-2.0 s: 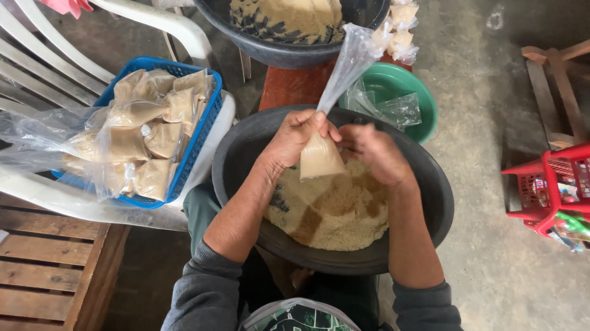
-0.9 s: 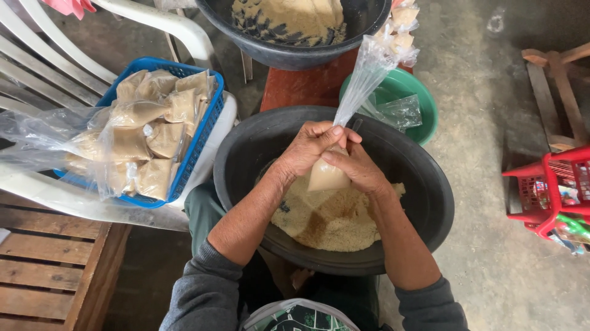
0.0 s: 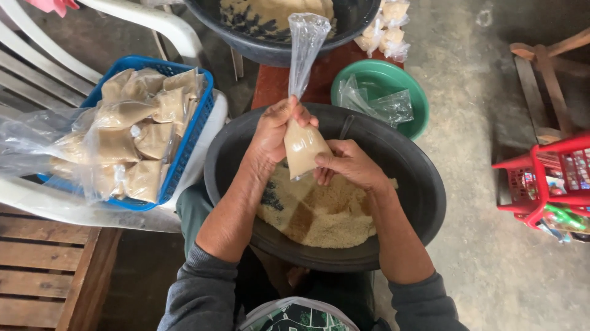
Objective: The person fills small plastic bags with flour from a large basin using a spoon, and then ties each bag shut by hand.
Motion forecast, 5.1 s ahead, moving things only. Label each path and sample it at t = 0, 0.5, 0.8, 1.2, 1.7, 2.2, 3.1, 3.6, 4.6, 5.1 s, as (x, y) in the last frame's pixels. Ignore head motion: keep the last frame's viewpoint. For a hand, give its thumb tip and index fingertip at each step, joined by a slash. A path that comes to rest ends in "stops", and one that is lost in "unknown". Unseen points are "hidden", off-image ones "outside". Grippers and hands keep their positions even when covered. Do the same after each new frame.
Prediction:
clear plastic bag filled with flour: (304, 147) (299, 143) (308, 154) (293, 134) (293, 135) (304, 152) (317, 163) (325, 176) (344, 149) (346, 155)
left hand: (292, 96)/(297, 118) (283, 91)/(288, 115) (303, 104)/(304, 126) (265, 85)/(273, 106) (264, 86)/(272, 108) (298, 104)/(301, 128) (326, 124)/(327, 143) (340, 140)/(341, 151) (338, 127)/(353, 145) (350, 184)/(351, 159)
right hand: (313, 158)/(312, 160) (326, 145)/(322, 151) (311, 150)/(309, 148) (306, 158)/(305, 159) (300, 175)/(300, 163) (311, 174)/(306, 142) (305, 175)/(305, 154) (303, 151)/(308, 161) (365, 108)/(338, 111) (361, 115)/(337, 133)

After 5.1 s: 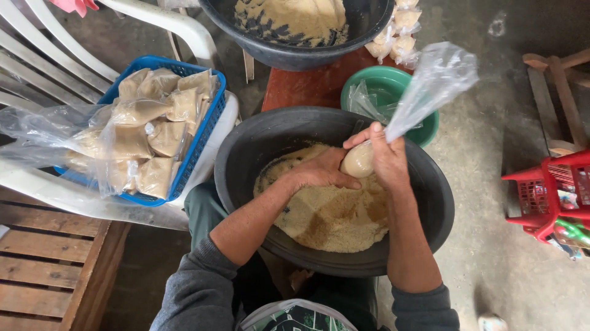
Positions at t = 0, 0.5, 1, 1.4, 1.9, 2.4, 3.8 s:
clear plastic bag filled with flour: (360, 160) (357, 160) (354, 166) (345, 193) (339, 208) (330, 148) (329, 164)
left hand: (362, 189)/(364, 164) (366, 187)/(363, 157) (357, 196)/(367, 159) (376, 204)/(366, 162) (383, 208)/(374, 210) (328, 111)/(339, 128) (344, 135)/(348, 146)
right hand: (376, 121)/(352, 138) (368, 125)/(350, 145) (362, 132)/(346, 127) (341, 143)/(328, 138) (344, 152)/(320, 153) (355, 146)/(356, 124) (343, 158)/(352, 128)

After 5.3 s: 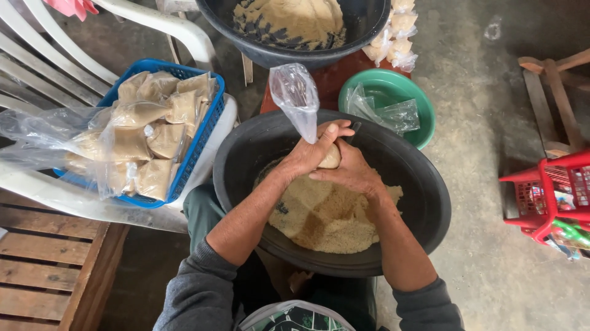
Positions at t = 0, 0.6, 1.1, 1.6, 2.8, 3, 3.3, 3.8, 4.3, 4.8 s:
clear plastic bag filled with flour: (329, 156) (319, 159) (329, 184) (332, 192) (327, 181) (317, 163) (207, 79) (148, 52) (97, 68) (108, 56)
left hand: (334, 124)/(353, 124) (327, 119)/(335, 133) (363, 173)/(354, 168) (367, 175)/(355, 195) (359, 166)/(342, 180) (332, 139)/(339, 150) (203, 46)/(220, 49) (119, 23)/(131, 27) (64, 48)/(64, 49) (76, 38)/(84, 40)
right hand: (305, 182)/(315, 145) (336, 160)/(344, 133) (367, 121)/(354, 148) (390, 122)/(383, 131) (420, 111)/(400, 131) (436, 105)/(392, 112) (419, 108)/(388, 119) (406, 112)/(383, 122) (406, 115)/(384, 125) (401, 116)/(381, 126)

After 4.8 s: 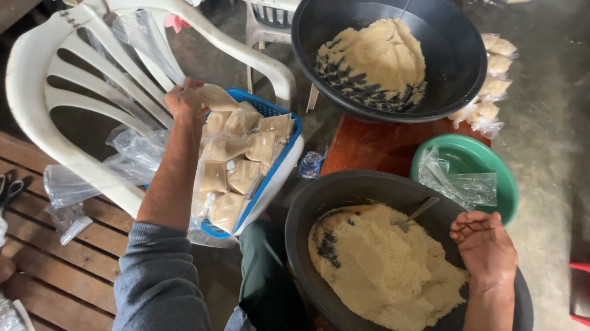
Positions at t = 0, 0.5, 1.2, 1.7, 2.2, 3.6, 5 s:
clear plastic bag filled with flour: (214, 97) (243, 99) (199, 105) (194, 121) (234, 100) (270, 108) (270, 108)
left hand: (194, 82)/(201, 85) (223, 81)/(231, 83) (180, 82)/(189, 87) (196, 110)/(194, 115) (214, 87)/(221, 86) (339, 138)/(340, 122) (430, 176)/(439, 158)
right hand: (496, 215)/(469, 217) (498, 214)/(470, 218) (488, 217)/(462, 221) (475, 212)/(452, 218) (475, 213)/(451, 218) (421, 229)/(427, 230) (444, 171)/(445, 169)

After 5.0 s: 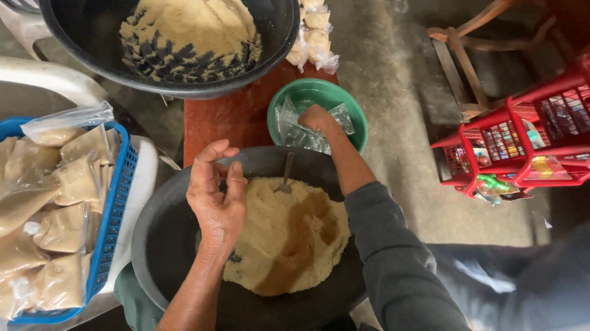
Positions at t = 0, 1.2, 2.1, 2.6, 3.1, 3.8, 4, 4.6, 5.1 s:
empty clear plastic bag: (332, 124) (333, 171) (307, 191) (290, 206) (299, 210) (311, 203) (296, 198) (318, 212) (303, 204)
left hand: (232, 166)/(225, 145) (281, 195)/(314, 187) (277, 194)/(277, 195) (271, 196)/(271, 197) (275, 197)/(277, 195) (291, 226)/(282, 225) (298, 230)/(295, 224) (308, 239)/(299, 233) (302, 232)/(302, 227)
right hand: (306, 124)/(307, 122) (371, 153)/(355, 142) (360, 163)/(377, 143) (303, 268)/(304, 237) (320, 236)/(319, 227) (326, 234)/(341, 221) (323, 231)/(327, 228) (330, 231)/(328, 233) (324, 230)/(331, 222)

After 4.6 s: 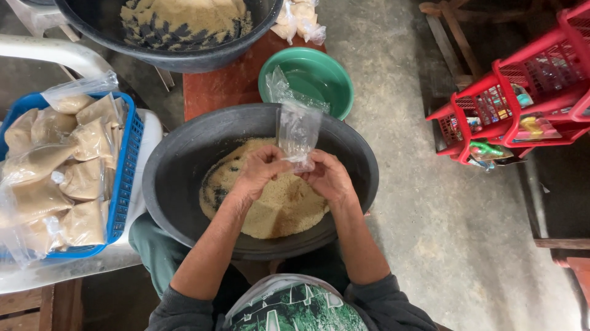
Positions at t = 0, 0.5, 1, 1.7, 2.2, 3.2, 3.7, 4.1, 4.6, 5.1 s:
empty clear plastic bag: (299, 136) (286, 131) (303, 137) (288, 140) (302, 157) (302, 159) (289, 158) (294, 153) (295, 162) (291, 138)
left hand: (292, 164)/(284, 160) (287, 158)/(287, 155) (274, 151)/(267, 148) (283, 156)/(276, 153) (296, 160)/(295, 158) (296, 166)/(296, 170) (274, 155)/(271, 149) (283, 149)/(279, 148) (296, 171)/(289, 165) (291, 162)/(291, 168)
right hand: (310, 153)/(308, 156) (306, 156)/(311, 148) (292, 168)/(293, 164) (297, 160)/(297, 158) (312, 152)/(316, 147) (311, 151)/(314, 151) (289, 183)/(295, 174) (307, 159)/(314, 153) (306, 162)/(306, 160) (310, 149)/(316, 148)

